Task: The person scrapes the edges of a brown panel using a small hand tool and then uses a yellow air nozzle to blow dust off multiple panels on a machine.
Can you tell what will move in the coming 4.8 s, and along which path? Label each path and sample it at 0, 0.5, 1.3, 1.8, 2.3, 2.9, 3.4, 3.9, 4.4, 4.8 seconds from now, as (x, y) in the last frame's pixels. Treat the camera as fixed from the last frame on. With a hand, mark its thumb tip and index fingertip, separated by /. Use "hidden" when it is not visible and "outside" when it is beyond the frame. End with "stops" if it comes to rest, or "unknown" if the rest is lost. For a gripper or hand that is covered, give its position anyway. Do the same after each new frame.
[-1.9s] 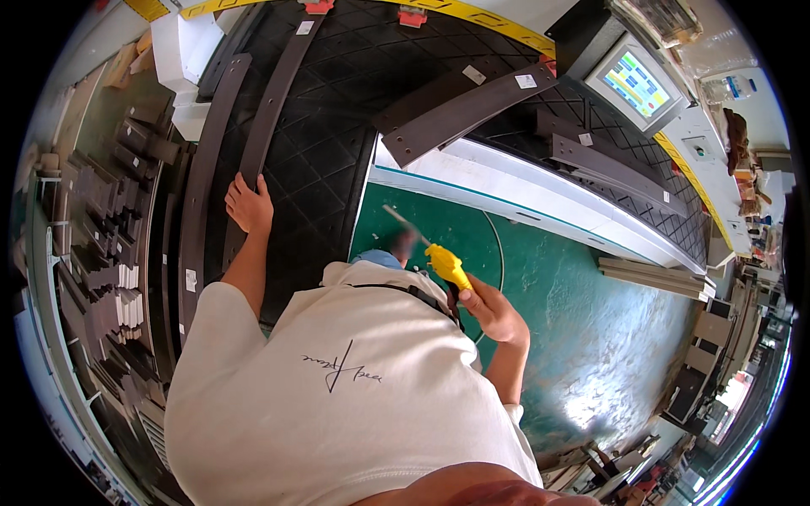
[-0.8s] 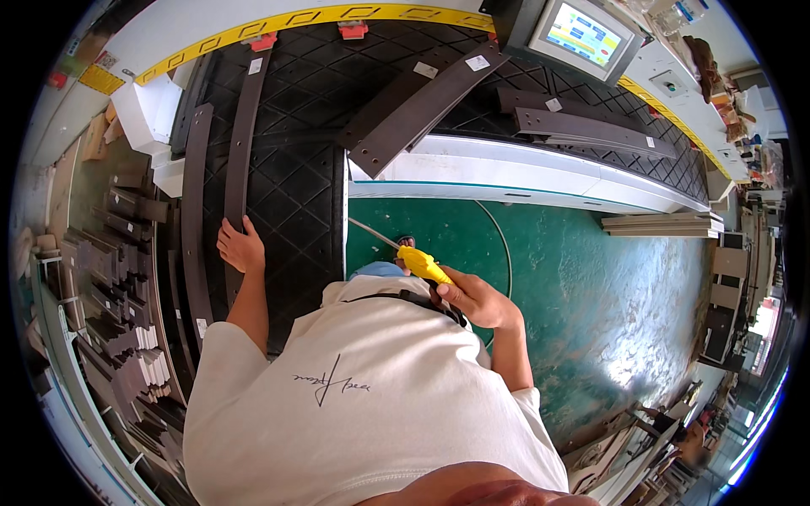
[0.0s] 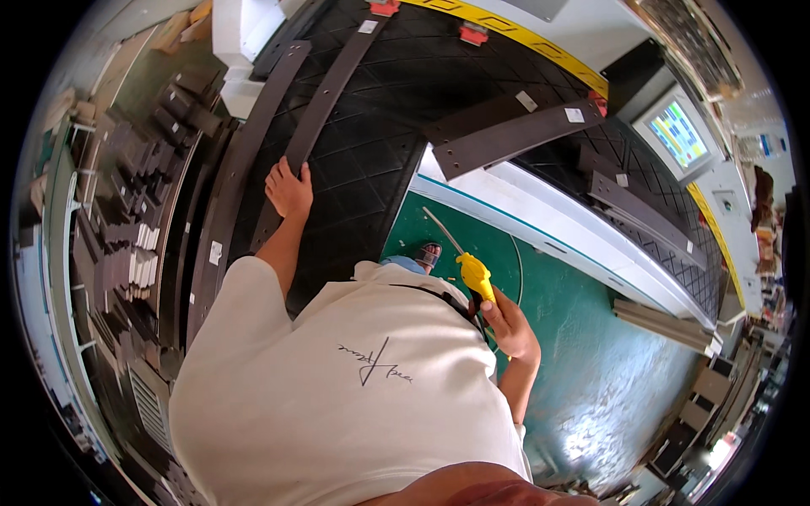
yellow air blow gun: (475, 275) (509, 275) (497, 273) (446, 217) (462, 111) (464, 117) (554, 167) (534, 252) (501, 251) (476, 271)
long brown labeled panel: (313, 116) (309, 126) (328, 97) (328, 105) (349, 178) (345, 177) (332, 182) (351, 177) (276, 179) (266, 137)
left hand: (304, 164)/(282, 157) (304, 167)/(283, 158) (334, 110)/(316, 96) (336, 122)/(320, 106) (340, 220)/(324, 198) (337, 215)/(326, 192) (311, 182)/(332, 198) (314, 202)/(309, 208) (247, 235)/(245, 226) (203, 111)/(203, 93)
right hand: (482, 300)/(473, 296) (518, 296)/(507, 292) (515, 288)/(503, 285) (456, 236)/(449, 250) (457, 122)/(460, 136) (463, 130)/(468, 154) (541, 180)/(531, 196) (533, 265)/(511, 267) (490, 283)/(476, 260) (463, 291)/(457, 271)

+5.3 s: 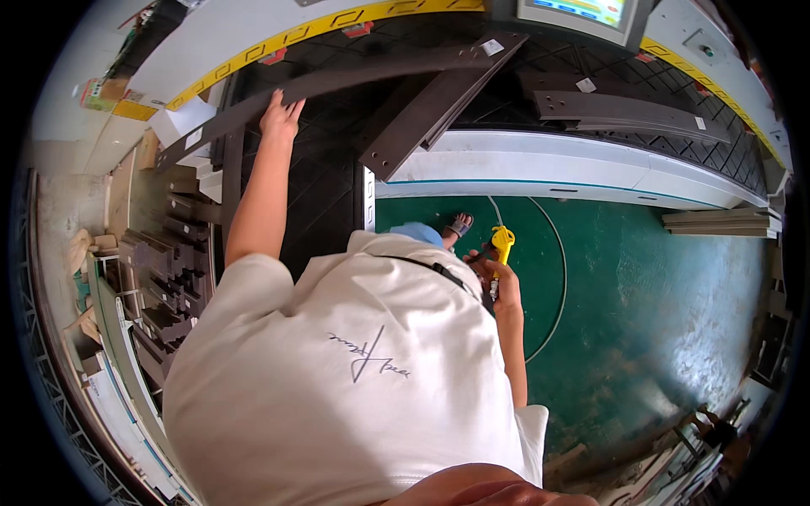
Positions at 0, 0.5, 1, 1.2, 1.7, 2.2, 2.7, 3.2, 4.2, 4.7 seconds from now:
yellow air blow gun: (502, 242) (508, 256) (508, 259) (503, 257) (507, 266) (503, 271) (498, 282) (492, 266) (499, 254) (500, 259)
long brown labeled panel: (310, 86) (326, 71) (304, 78) (299, 73) hidden hidden hidden hidden hidden hidden
left hand: (275, 89)/(281, 88) (335, 54)/(340, 53) (360, 54)/(361, 60) (382, 61)/(370, 49) (400, 41)/(381, 28) (402, 40)/(388, 29) (407, 56)/(392, 37) outside/(335, 1) (356, 31)/(354, 41) (444, 125)/(427, 83)
right hand: (489, 261)/(483, 249) (491, 275)/(491, 262) (491, 278)/(491, 266) (488, 275)/(487, 264) (489, 283)/(490, 274) (485, 287)/(488, 282) (481, 296)/(483, 285) (481, 285)/(477, 272) (484, 275)/(485, 261) (486, 276)/(485, 264)

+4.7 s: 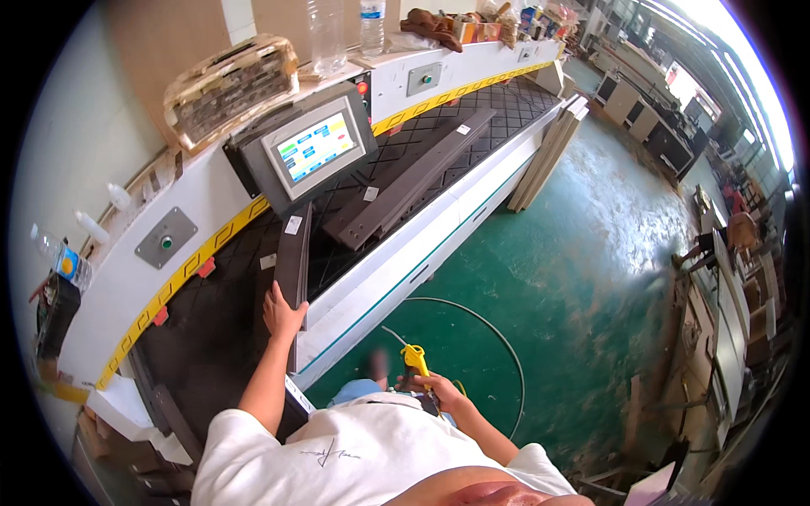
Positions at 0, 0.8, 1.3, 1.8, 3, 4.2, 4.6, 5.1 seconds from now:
yellow air blow gun: (414, 358) (413, 363) (410, 363) (500, 334) (476, 410) (483, 421) (500, 415) (465, 383)
right hand: (415, 376)/(408, 370) (415, 382)/(406, 376) (412, 383)/(405, 380) (480, 348)/(482, 339) (485, 435)/(451, 431) (502, 450)/(467, 449) (499, 439)/(472, 431) (448, 392)/(460, 391)

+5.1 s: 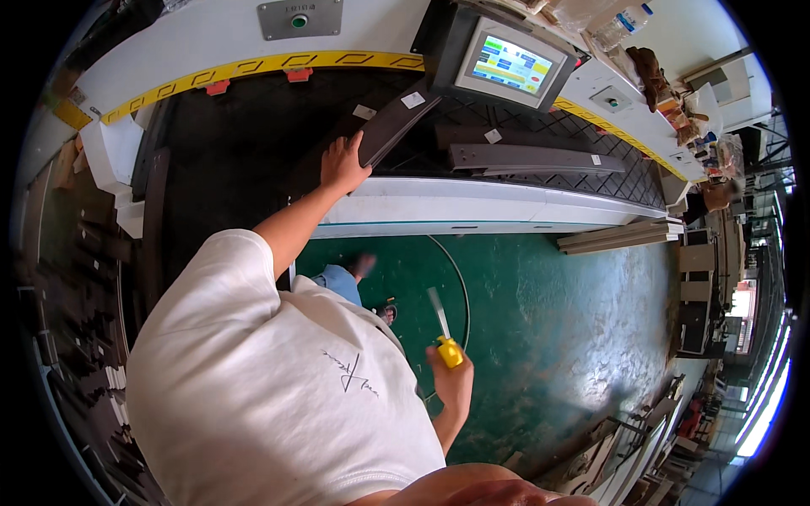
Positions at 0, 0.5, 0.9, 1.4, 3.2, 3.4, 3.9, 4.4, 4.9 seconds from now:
yellow air blow gun: (449, 352) (455, 347) (435, 351) (452, 336) (420, 307) (423, 302) (428, 329) (430, 270) (307, 182)
left hand: (366, 166)/(359, 131) (365, 165)/(359, 130) (366, 166)/(358, 131) (371, 152)/(357, 131) (224, 206)/(227, 205) (249, 173)/(253, 174) (267, 112)/(261, 98) (278, 92)/(262, 77) (227, 190)/(210, 170)
right hand: (431, 348)/(439, 354) (429, 348)/(431, 346) (424, 346)/(427, 342) (431, 337)/(431, 335) (407, 315)/(410, 309) (407, 309)/(411, 300) (414, 330)/(423, 336) (434, 305)/(412, 287) (322, 192)/(307, 205)

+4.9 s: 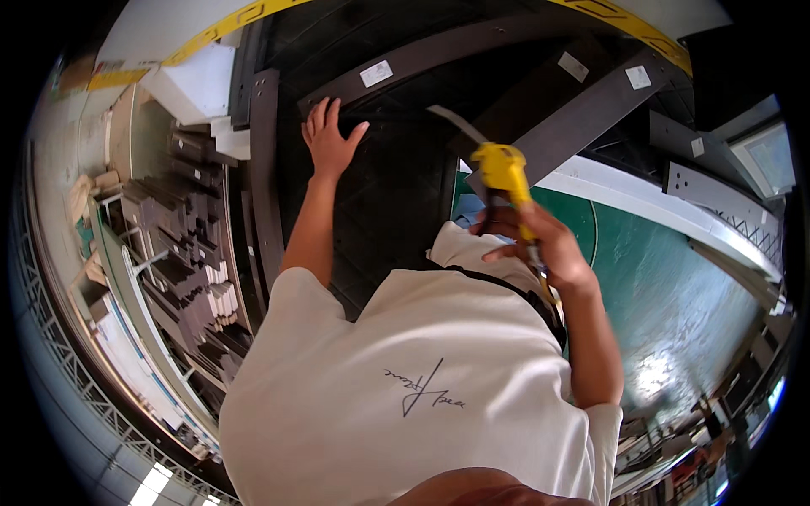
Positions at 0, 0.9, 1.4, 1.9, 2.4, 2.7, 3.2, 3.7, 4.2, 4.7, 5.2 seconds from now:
yellow air blow gun: (501, 171) (498, 194) (524, 195) (525, 207) (449, 242) (462, 173) (502, 87) (416, 326) (419, 326) (410, 218) (476, 244)
long brown labeled panel: (462, 43) (432, 12) outside (419, 37) (386, 208) (386, 236) (390, 225) (393, 205) (393, 206) (403, 225) (520, 242)
left hand: (367, 122)/(341, 96) (428, 8)/outside (422, 18)/outside (362, 80)/(346, 46) (389, 236)/(357, 219) (384, 272)/(355, 258) (369, 317)/(341, 309) (381, 296)/(351, 289) (382, 292)/(349, 286) (370, 329)/(341, 313) (339, 346)/(315, 332)
right hand: (525, 202)/(494, 196) (509, 241)/(489, 212) (522, 247)/(509, 215) (535, 252)/(510, 222) (466, 258)/(469, 244) (479, 185)/(485, 179) (502, 112)/(510, 108) (429, 340)/(428, 313) (434, 340)/(434, 311) (412, 247)/(411, 230) (465, 268)/(462, 256)

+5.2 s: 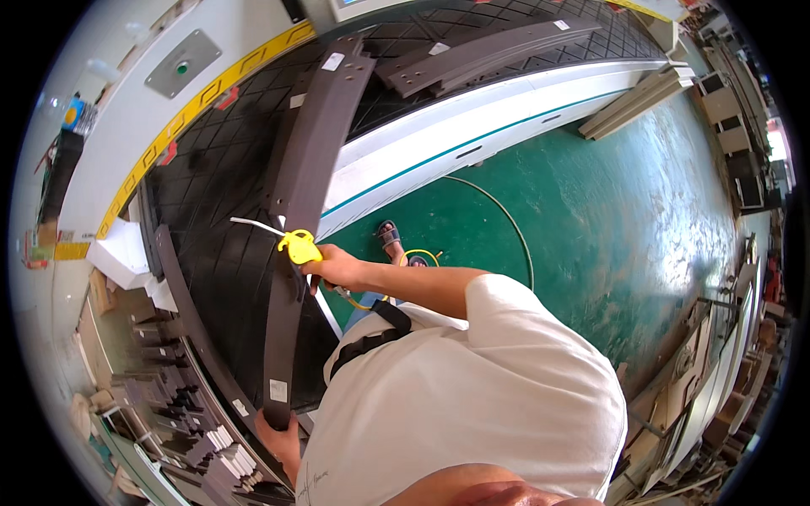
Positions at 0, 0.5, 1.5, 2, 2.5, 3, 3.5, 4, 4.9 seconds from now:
yellow air blow gun: (300, 248) (424, 124) (490, 300) (499, 258) (325, 228) (273, 298) (246, 186) (260, 262) (300, 373)
long brown labeled panel: (304, 215) (428, 106) (518, 39) (506, 40) stops
long brown labeled panel: (196, 335) (196, 335) (196, 335) (196, 335) (198, 358) (238, 353) (253, 352) (230, 327) (231, 319)
left hand: (293, 414)/(264, 407) (308, 259)/(284, 225) (437, 90)/(430, 55) (397, 119)/(385, 92) (221, 347)/(203, 356) (280, 343)/(256, 348) (295, 355)/(272, 360) (276, 306)/(252, 312) (309, 382)/(284, 393)
right hand: (301, 268)/(303, 265) (407, 145)/(403, 141) (478, 303)/(476, 303) (487, 286)/(482, 276) (347, 216)/(333, 247) (278, 288)/(293, 285) (248, 185)/(273, 186) (267, 259)/(292, 258) (303, 372)/(318, 356)

